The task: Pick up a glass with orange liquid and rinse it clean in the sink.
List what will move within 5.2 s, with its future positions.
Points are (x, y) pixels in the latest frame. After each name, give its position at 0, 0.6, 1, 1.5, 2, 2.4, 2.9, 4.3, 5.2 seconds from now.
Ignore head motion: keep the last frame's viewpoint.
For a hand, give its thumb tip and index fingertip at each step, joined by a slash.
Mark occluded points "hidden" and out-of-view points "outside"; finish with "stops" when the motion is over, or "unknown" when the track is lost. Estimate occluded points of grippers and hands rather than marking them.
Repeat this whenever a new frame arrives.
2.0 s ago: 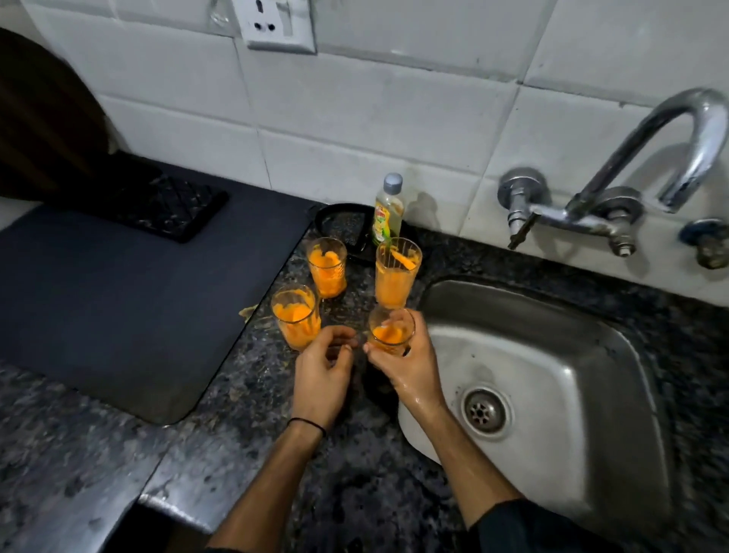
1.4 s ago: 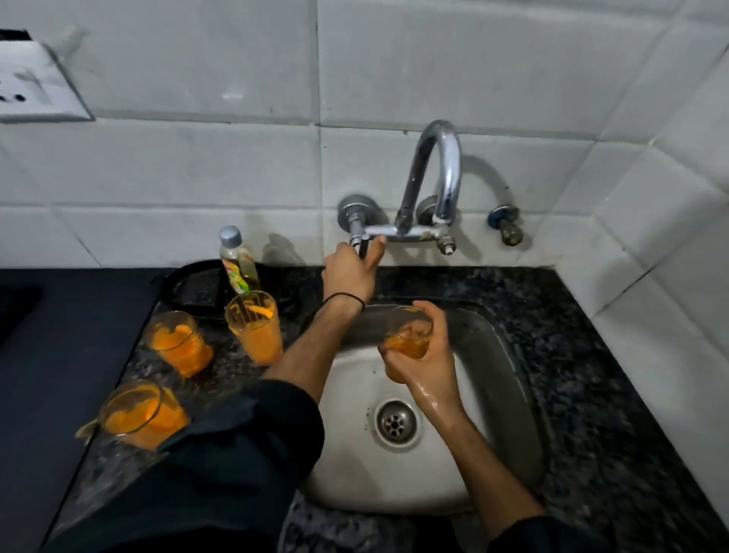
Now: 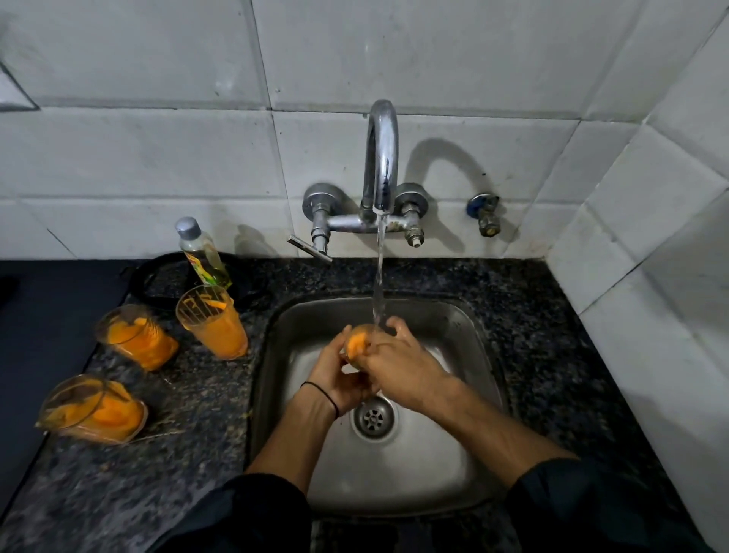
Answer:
small clear drinking glass: (363, 344) (371, 339) (364, 337) (367, 332) (370, 322) (354, 330) (365, 331) (364, 316) (353, 324)
left hand: (358, 328)/(380, 339) (360, 335)/(384, 347) (355, 328)/(368, 339) (358, 318)/(383, 328) (352, 309)/(370, 320) (342, 319)/(361, 323) (367, 335)/(345, 307) (346, 301)/(374, 318) (338, 307)/(364, 315)
right hand: (361, 363)/(353, 364) (363, 362)/(359, 364) (368, 359)/(356, 346) (358, 347)/(344, 344) (369, 347)/(351, 337) (355, 344)/(344, 331) (394, 309)/(370, 321) (361, 340)/(348, 330) (358, 315)/(347, 319)

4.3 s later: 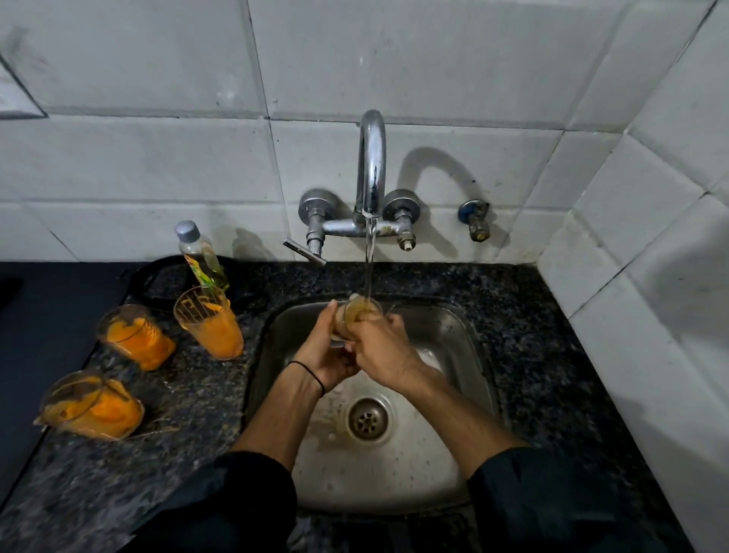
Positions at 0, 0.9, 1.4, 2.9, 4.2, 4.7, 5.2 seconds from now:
small clear drinking glass: (357, 317) (346, 325) (342, 324) (358, 326) (362, 330) (359, 332) (351, 330)
left hand: (340, 303)/(367, 320) (332, 309)/(357, 316) (328, 317)/(348, 319) (384, 339)/(372, 316) (376, 357)/(356, 318) (385, 351)/(378, 338) (375, 338)/(371, 329)
right hand: (354, 341)/(341, 331) (351, 316)/(340, 320) (344, 337)/(330, 328) (342, 285)/(357, 313) (349, 299)/(355, 327) (350, 289)/(350, 318) (353, 284)/(351, 310)

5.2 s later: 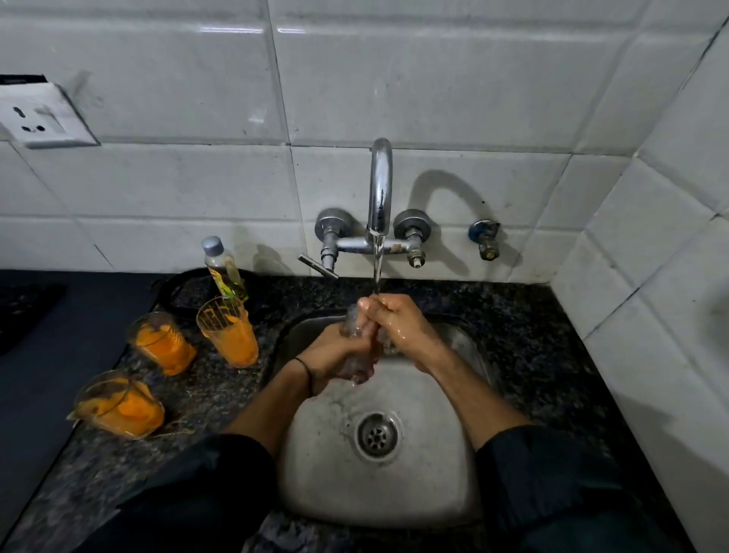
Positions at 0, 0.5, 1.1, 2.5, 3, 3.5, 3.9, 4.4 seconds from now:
small clear drinking glass: (359, 342) (366, 326) (376, 322) (372, 326) (371, 335) (379, 340) (373, 337) (357, 326)
left hand: (381, 351)/(378, 342) (386, 341)/(361, 325) (371, 309)/(371, 300) (367, 299)/(378, 296) (379, 296)/(392, 318) (374, 316)/(390, 327) (360, 320)/(368, 318) (350, 320)/(368, 319)
right hand: (361, 298)/(358, 323) (355, 299)/(357, 316) (393, 297)/(384, 302) (383, 286)/(368, 295) (367, 305)/(347, 314) (373, 318)/(357, 323) (387, 310)/(382, 326) (366, 350)/(361, 316)

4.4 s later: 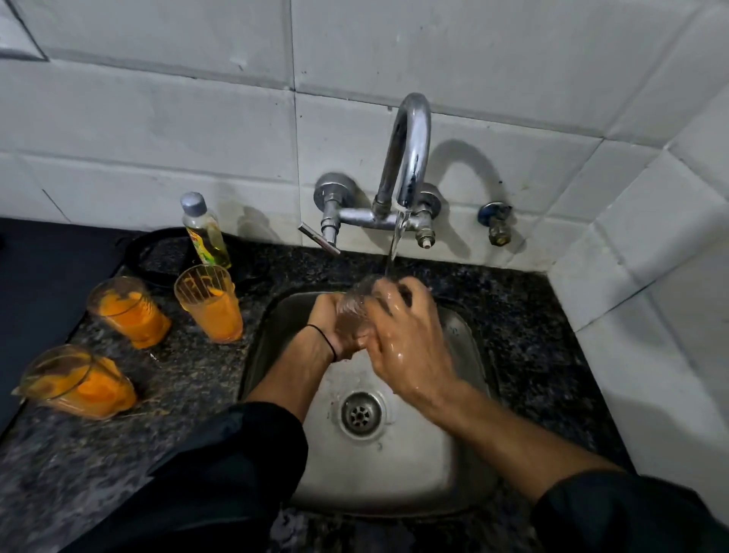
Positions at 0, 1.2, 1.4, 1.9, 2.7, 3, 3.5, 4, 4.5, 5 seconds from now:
small clear drinking glass: (359, 308) (359, 318) (363, 318) (346, 313) (377, 319) (387, 321) (366, 321) (367, 327) (372, 314) (362, 305)
left hand: (348, 299)/(370, 300) (342, 310)/(358, 309) (350, 308)/(372, 312) (331, 307)/(348, 305) (360, 284)/(373, 293) (399, 305)/(400, 285) (358, 304)/(353, 281) (358, 291)/(384, 315) (363, 287)/(384, 302) (355, 290)/(378, 304)
right hand: (370, 335)/(367, 298) (363, 345)/(357, 341) (375, 331)/(358, 329) (340, 321)/(333, 326) (390, 291)/(388, 304) (387, 281)/(380, 287) (363, 260)/(365, 286) (363, 267)/(377, 301) (362, 290)/(365, 307) (359, 324)/(348, 315)

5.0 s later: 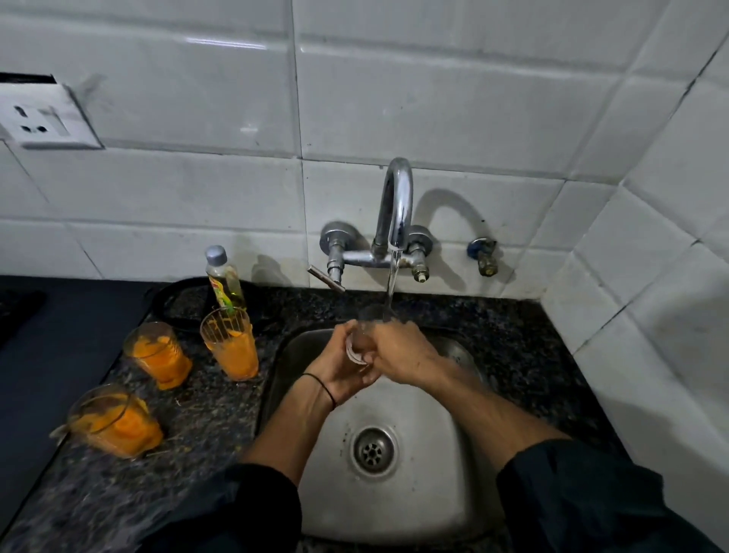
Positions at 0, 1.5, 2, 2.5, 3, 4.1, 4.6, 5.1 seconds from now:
small clear drinking glass: (367, 336) (376, 336) (381, 329) (377, 348) (378, 403) (239, 324) outside outside
metal tap lever handle: (326, 278) (326, 278) (337, 266) (334, 278) stops
left hand: (360, 323)/(381, 335) (362, 340)/(368, 333) (339, 269)/(332, 274) (386, 358)/(371, 329) (402, 408)/(382, 373) (139, 329)/(155, 316) outside outside
right hand: (365, 353)/(354, 346) (366, 333)/(379, 347) (369, 322)/(383, 336) (408, 335)/(388, 336) (402, 413)/(393, 401) (207, 366)/(224, 332) outside outside

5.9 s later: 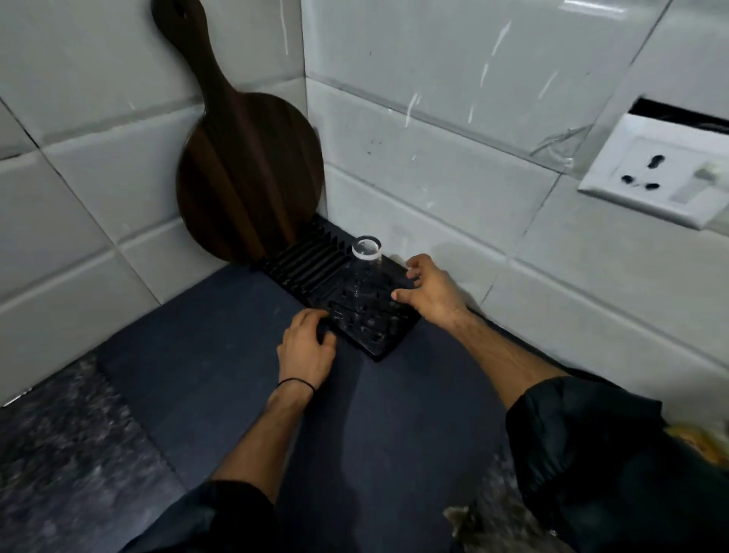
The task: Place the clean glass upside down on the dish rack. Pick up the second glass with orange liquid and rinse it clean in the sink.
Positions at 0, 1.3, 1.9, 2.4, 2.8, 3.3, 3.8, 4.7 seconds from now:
left hand: (328, 332)/(327, 312) outside outside outside outside outside outside outside
right hand: (394, 296)/(408, 268) outside outside outside outside outside outside outside

